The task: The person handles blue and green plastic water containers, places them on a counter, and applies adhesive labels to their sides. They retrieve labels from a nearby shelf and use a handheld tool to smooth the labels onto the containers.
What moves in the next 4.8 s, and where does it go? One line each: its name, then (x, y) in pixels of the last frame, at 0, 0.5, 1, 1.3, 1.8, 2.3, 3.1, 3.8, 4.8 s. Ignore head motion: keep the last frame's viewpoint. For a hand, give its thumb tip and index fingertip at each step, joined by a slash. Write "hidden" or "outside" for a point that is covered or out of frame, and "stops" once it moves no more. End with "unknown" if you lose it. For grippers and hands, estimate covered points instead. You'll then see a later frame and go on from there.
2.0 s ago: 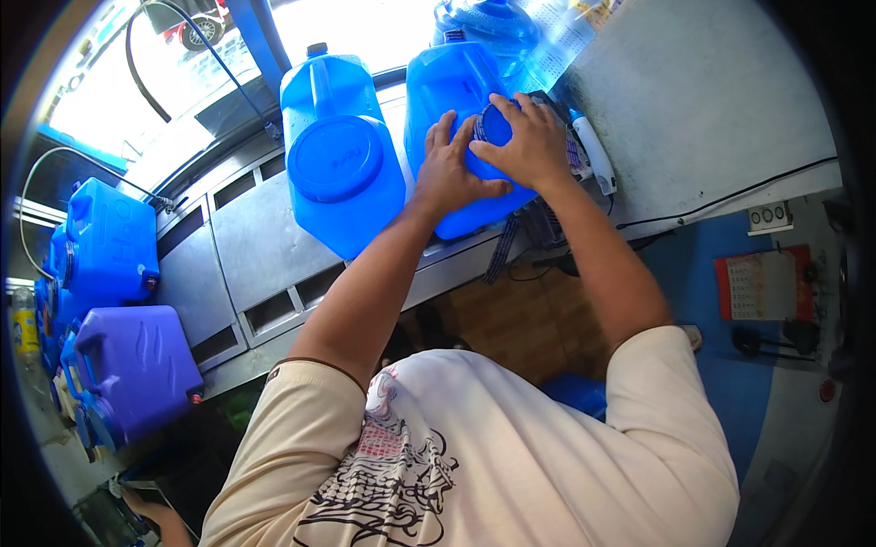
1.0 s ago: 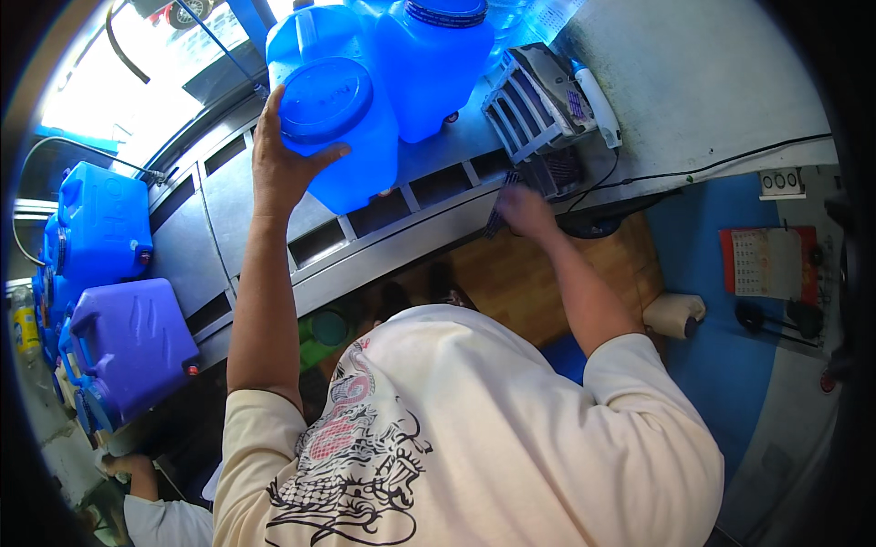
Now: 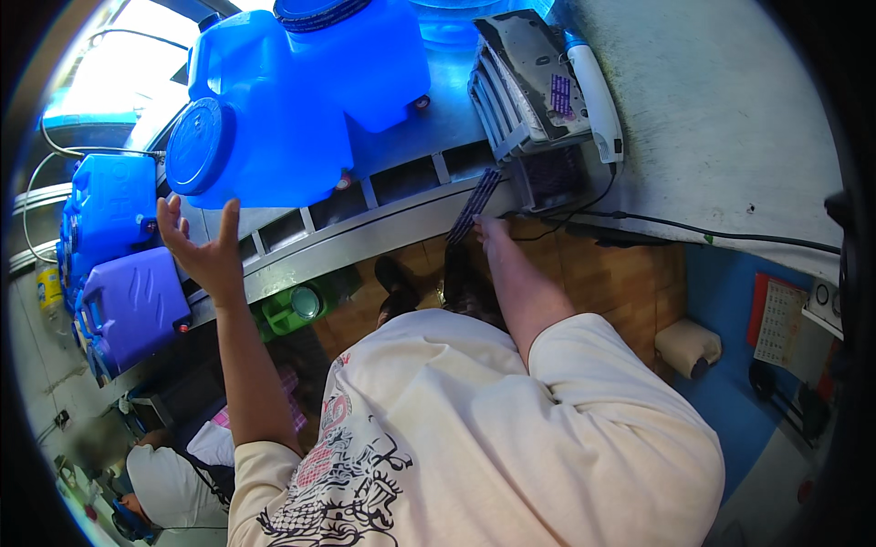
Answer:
large purple seal band: (475, 205) (444, 223) (346, 221) (232, 205) (209, 149) (208, 161) (224, 167) (226, 146) (226, 146)
left hand: (233, 198)/(168, 198) (379, 254)/(362, 240) (326, 224)/(322, 222) (199, 213)/(182, 200) (183, 133)/(190, 133) (193, 133)/(193, 129) (250, 151)/(236, 80) (216, 179)/(172, 108) (445, 232)/(450, 201)
right hand: (471, 215)/(475, 215) (444, 232)/(446, 225) (383, 227)/(370, 205) (283, 197)/(274, 142) (216, 115)/(224, 94) (230, 76)/(209, 69) (459, 202)/(462, 192) (562, 172)/(561, 170) (587, 198)/(584, 197)

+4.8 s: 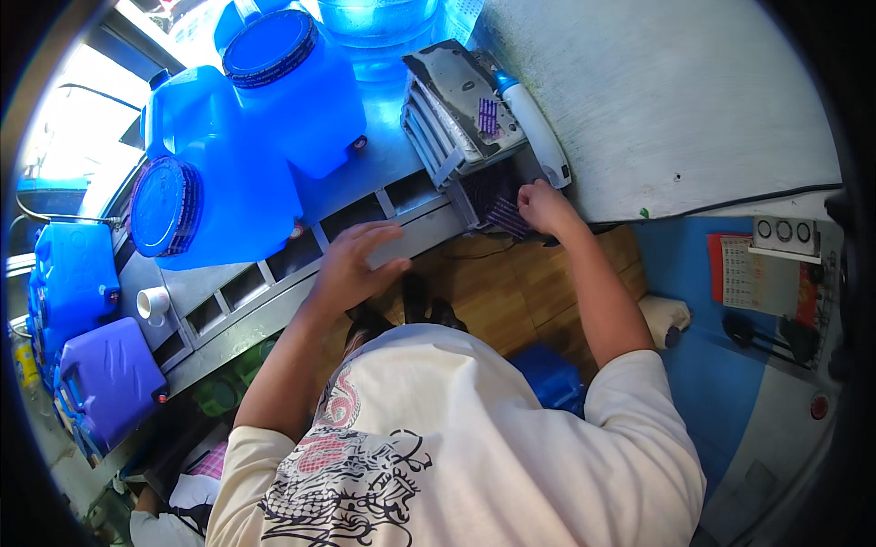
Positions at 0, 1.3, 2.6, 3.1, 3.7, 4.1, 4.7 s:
purple and clear seal sleeve: hidden (446, 138) (309, 253) (298, 247) (307, 241) (300, 227) (296, 227)
left hand: (399, 263)/(399, 233) (435, 150)/(442, 152) (316, 257)/(319, 258) (317, 249)/(317, 248) (310, 239)/(312, 237) (299, 241)/(300, 234) (314, 277)/(304, 268)
right hand: (526, 205)/(523, 205) (467, 150)/(466, 151) (329, 248)/(332, 245) (314, 234)/(317, 229) (429, 237)/(430, 231) (502, 200)/(499, 186) (496, 219)/(494, 216)

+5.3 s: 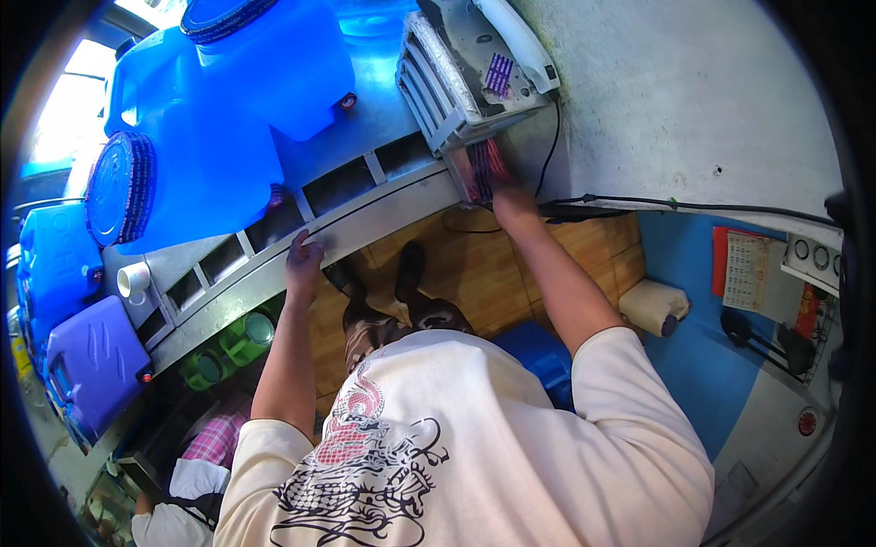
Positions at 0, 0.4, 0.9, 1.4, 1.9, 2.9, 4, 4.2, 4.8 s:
purple printed seal strip: hidden hidden (508, 173) (448, 238) (210, 250) (451, 206) (477, 161) hidden hidden
left hand: (319, 244)/(308, 230) (334, 251)/(320, 234) (338, 247)/(325, 227) (432, 255)/(430, 216) (182, 279)/(183, 244) (437, 228)/(440, 216) (409, 256)/(410, 230) (416, 255)/(418, 229) (417, 262)/(417, 235)
right hand: (498, 191)/(495, 182) (494, 188)/(493, 189) (513, 164)/(511, 160) (462, 239)/(469, 225) (233, 215)/(227, 201) (476, 204)/(459, 205) (485, 140)/(487, 135) (484, 140)/(487, 133) (490, 151)/(488, 144)

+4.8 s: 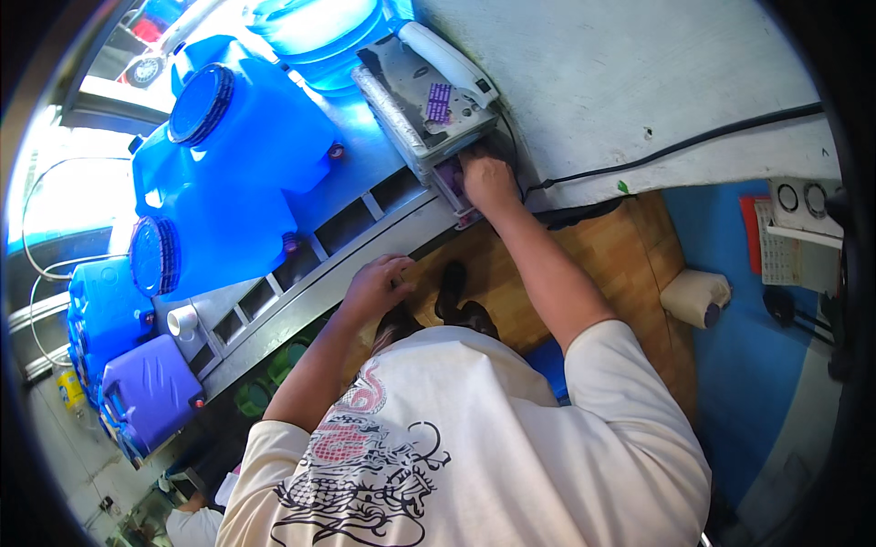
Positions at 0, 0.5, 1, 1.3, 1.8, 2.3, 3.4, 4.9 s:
small purple cap seal: hidden (475, 167) (473, 158) (427, 155) (114, 157) (138, 130) (149, 129) hidden
left hand: (412, 287)/(411, 263) (398, 267)/(395, 244) (451, 165)/(449, 154) (410, 157)/(410, 147) (113, 164)/(113, 163) (136, 135)/(141, 133) (143, 130)/(147, 118) (495, 245)/(499, 232)
right hand: (471, 172)/(469, 167) (479, 159)/(482, 157) (486, 140)/(482, 136) (469, 160)/(465, 160) (462, 187)/(468, 164) (493, 251)/(504, 229) (493, 235)/(503, 227) (569, 352)/(573, 343)

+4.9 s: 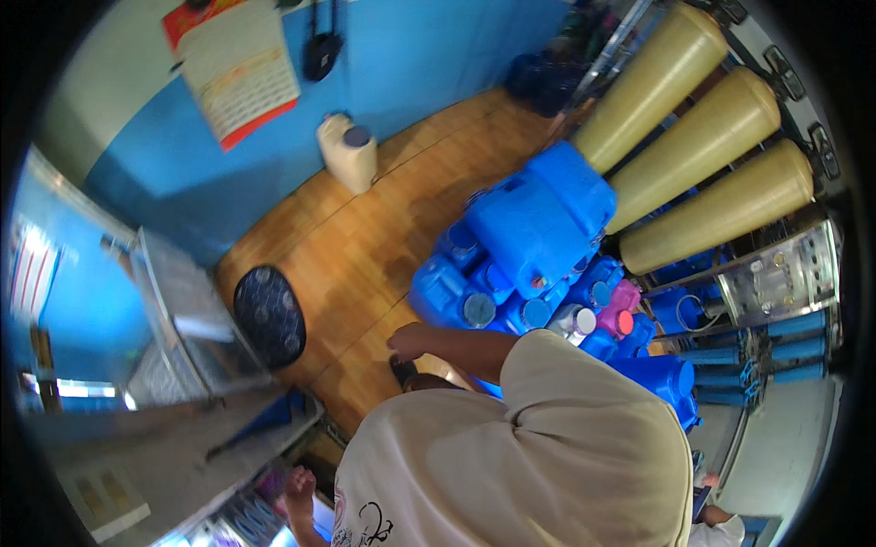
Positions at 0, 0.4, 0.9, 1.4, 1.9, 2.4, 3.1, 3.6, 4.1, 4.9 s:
left hand: (312, 480)/(303, 470) (287, 373)/(281, 374) (321, 151)/(316, 150) (359, 142)/(350, 148) (465, 70)/(459, 69) (495, 66)/(489, 68) (577, 59)/(572, 60) (569, 62)/(562, 62) (633, 66)/(631, 66) (666, 55)/(665, 55)
right hand: (401, 357)/(394, 348) (473, 234)/(478, 227) (486, 271)/(492, 280) (516, 136)/(520, 142) (557, 102)/(560, 108) (596, 95)/(598, 101) (633, 122)/(635, 129) (642, 135)/(643, 141) (652, 136)/(651, 139) (686, 139)/(687, 143)

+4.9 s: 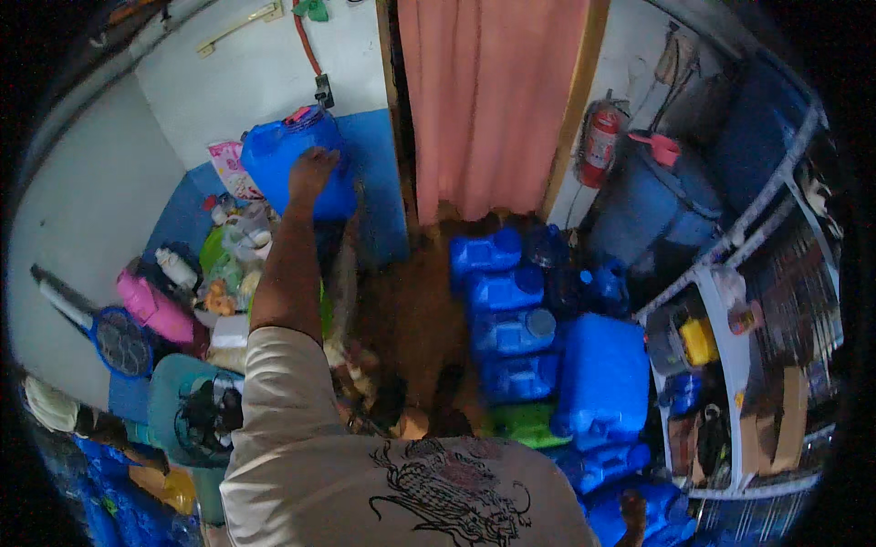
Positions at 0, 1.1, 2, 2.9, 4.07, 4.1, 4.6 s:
yellow plastic bag: (698, 342) (698, 342) (698, 342) (698, 342) (688, 324) stops
left hand: (338, 158)/(335, 157) (323, 121)/(320, 125) (335, 182)/(341, 184) unknown
right hand: (618, 498)/(624, 495) (596, 373)/(600, 364) (600, 346)/(600, 340) (605, 407)/(608, 401) (676, 338)/(689, 337) (678, 341)/(691, 339) (675, 342)/(685, 332)

